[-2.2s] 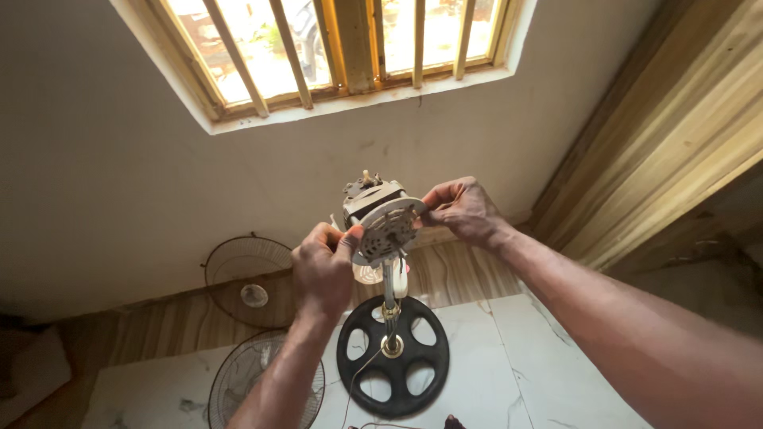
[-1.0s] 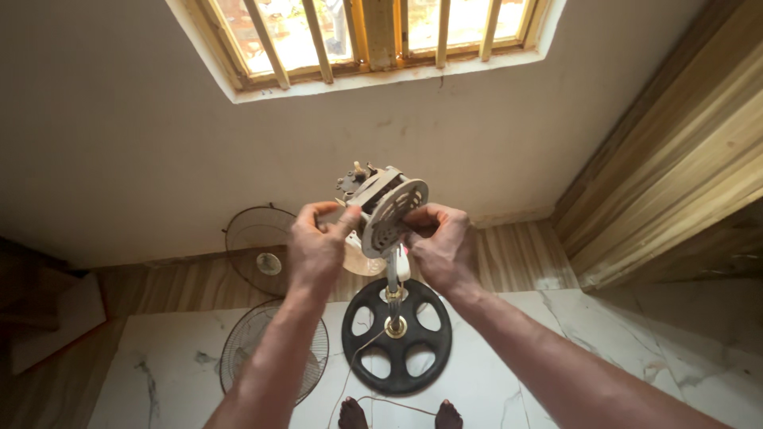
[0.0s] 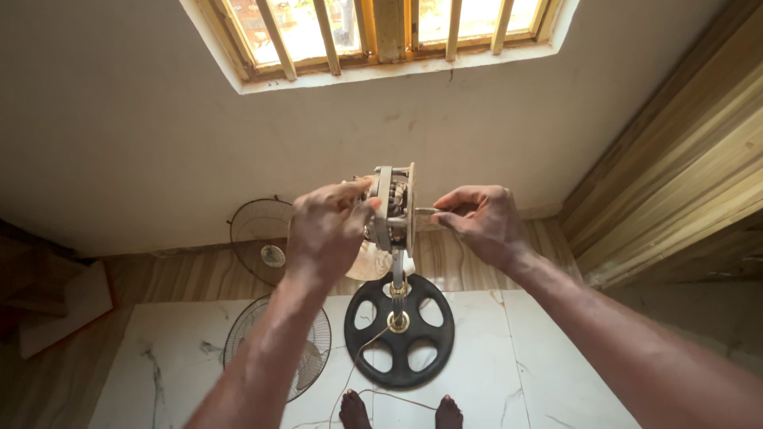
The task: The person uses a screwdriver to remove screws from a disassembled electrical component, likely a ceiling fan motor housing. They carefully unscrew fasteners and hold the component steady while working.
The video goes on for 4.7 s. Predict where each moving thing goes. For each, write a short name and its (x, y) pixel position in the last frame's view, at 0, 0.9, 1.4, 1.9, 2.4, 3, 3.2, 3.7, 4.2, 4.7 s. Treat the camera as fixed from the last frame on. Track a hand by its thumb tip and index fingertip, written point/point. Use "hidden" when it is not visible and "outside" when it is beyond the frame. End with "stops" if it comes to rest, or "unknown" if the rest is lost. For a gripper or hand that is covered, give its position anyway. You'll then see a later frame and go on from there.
metal fan motor assembly: (389, 209) (384, 210) (383, 213) (410, 222) (414, 217) (417, 227) stops
red-handled screwdriver: hidden hidden hidden (333, 338) (330, 320) (314, 293) (311, 270) (355, 219) (358, 224) (352, 228)
left hand: (374, 196)/(368, 179) (363, 202)/(369, 179) (337, 212)/(337, 202) (346, 306)/(353, 294) (334, 293)/(347, 282) (316, 272)/(331, 267) (310, 257)/(333, 250) (364, 217)/(369, 216) (368, 221)/(370, 217) (363, 224)/(361, 220)
right hand: (438, 216)/(437, 208) (428, 214)/(429, 217) (437, 214)/(442, 199) (430, 231)/(441, 192) (439, 211)/(427, 187) (422, 233)/(434, 207) (438, 212)/(441, 199) (395, 217)/(418, 195) (389, 215)/(407, 199) (390, 217)/(406, 201)

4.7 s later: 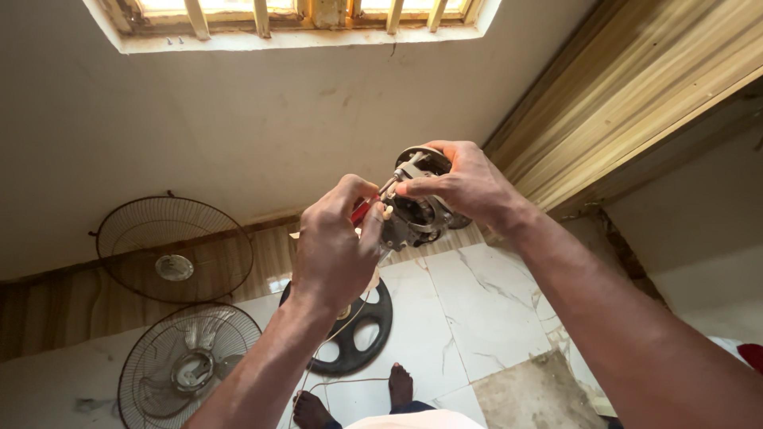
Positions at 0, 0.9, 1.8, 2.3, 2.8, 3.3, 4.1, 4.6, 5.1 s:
red-handled screwdriver: (366, 206) (364, 205) (366, 205) (365, 207) (368, 201) (364, 226) (371, 201) (373, 201) (360, 210)
left hand: (381, 201)/(373, 197) (379, 202)/(371, 196) (380, 202)/(372, 199) (379, 199)/(366, 199) (377, 204)/(361, 217) (370, 210)/(365, 221) (364, 197)/(365, 224) (368, 197)/(367, 221) (372, 207)/(366, 215)

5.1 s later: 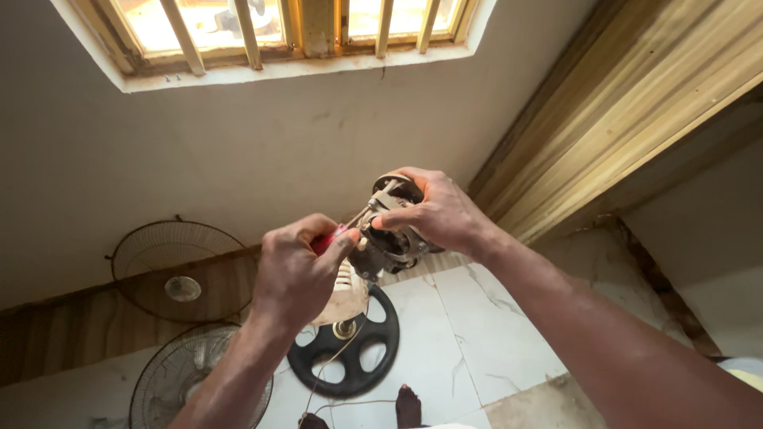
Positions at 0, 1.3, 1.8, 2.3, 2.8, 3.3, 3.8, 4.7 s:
red-handled screwdriver: (339, 232) (343, 225) (338, 226) (341, 228) (332, 229) (331, 226) (313, 241) (199, 140)
left hand: (349, 230)/(345, 238) (336, 220)/(332, 234) (335, 215)/(337, 238) (342, 220)/(344, 245) (336, 216)/(334, 241) (333, 213)/(331, 239) (311, 221)/(318, 246) (220, 134)/(216, 132)
right hand: (377, 224)/(378, 197) (370, 218)/(366, 184) (374, 197)/(367, 199) (368, 202)/(368, 202) (373, 207)/(368, 202) (370, 198)/(361, 200) (365, 197)/(360, 198) (369, 224)/(364, 223)

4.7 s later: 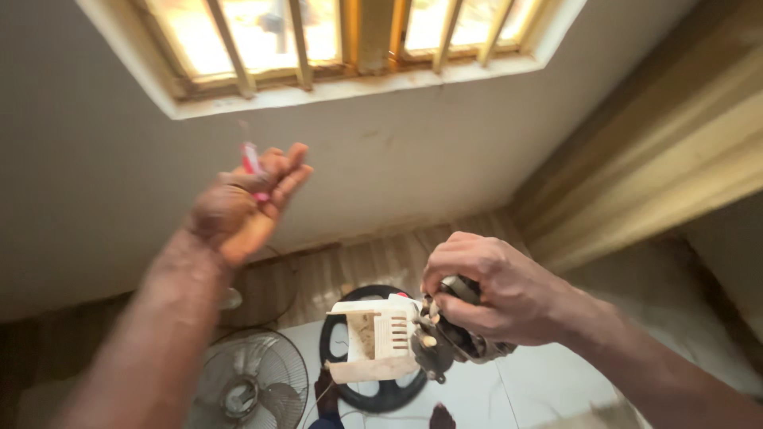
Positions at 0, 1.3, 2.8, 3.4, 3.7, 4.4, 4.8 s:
metal fan motor assembly: (459, 328) (401, 315) (400, 312) (408, 304) (401, 304) (433, 304) (435, 315)
red-handled screwdriver: (253, 164) hidden (261, 78) (246, 94) (303, 151) (359, 238) (365, 268)
long metal screw: hidden (275, 78) (274, 61) stops
left hand: (276, 157)/(272, 154) (287, 88)/(285, 88) (273, 83)/(270, 81) (261, 92)/(268, 99) (326, 150)/(337, 169) (381, 241)/(381, 244) (390, 276)/(384, 270)
right hand: (443, 301)/(436, 296) (402, 301)/(398, 297) (405, 301)/(401, 293) (401, 283)/(399, 275) (395, 271)/(395, 265) (417, 283)/(409, 264) (411, 287)/(401, 277)

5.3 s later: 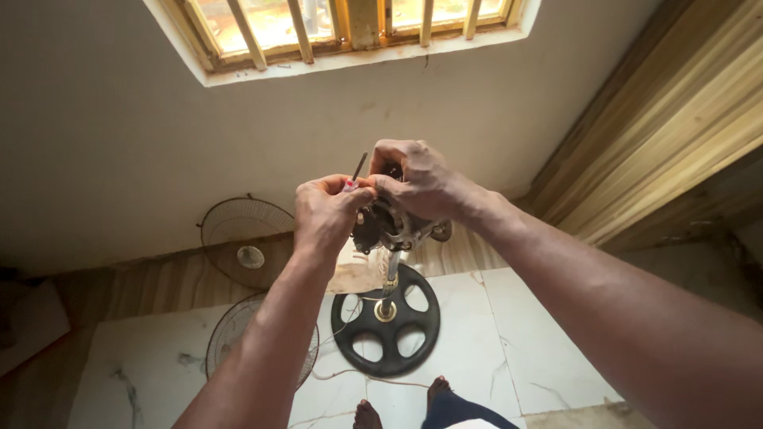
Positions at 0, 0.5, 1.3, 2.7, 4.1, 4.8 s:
left hand: (373, 189)/(373, 187) (365, 181)/(361, 184) (362, 179)/(355, 192) (360, 184)/(357, 186) (354, 181)/(349, 192) (357, 184)/(355, 188)
right hand: (367, 181)/(377, 178) (403, 152)/(378, 154) (397, 150)/(380, 153) stops

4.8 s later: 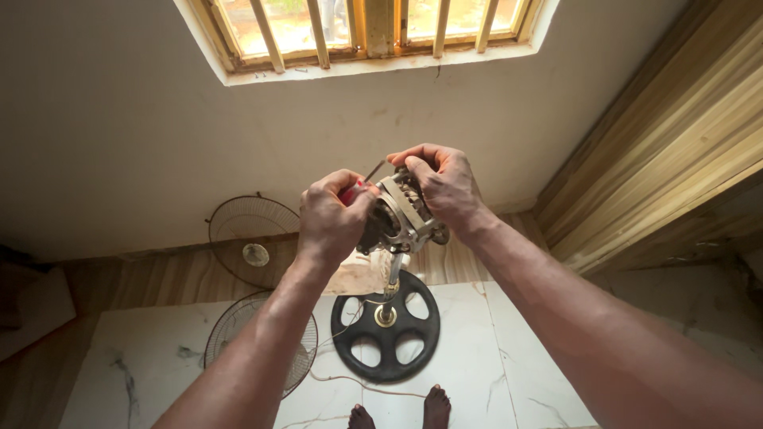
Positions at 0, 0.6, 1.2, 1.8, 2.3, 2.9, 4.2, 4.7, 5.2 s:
left hand: (371, 187)/(369, 191) (372, 188)/(369, 195) (371, 182)/(366, 186) (370, 189)/(366, 194) (368, 184)/(366, 187) (370, 189)/(368, 196) (370, 189)/(366, 190) (357, 178)/(362, 194) (357, 181)/(351, 197)

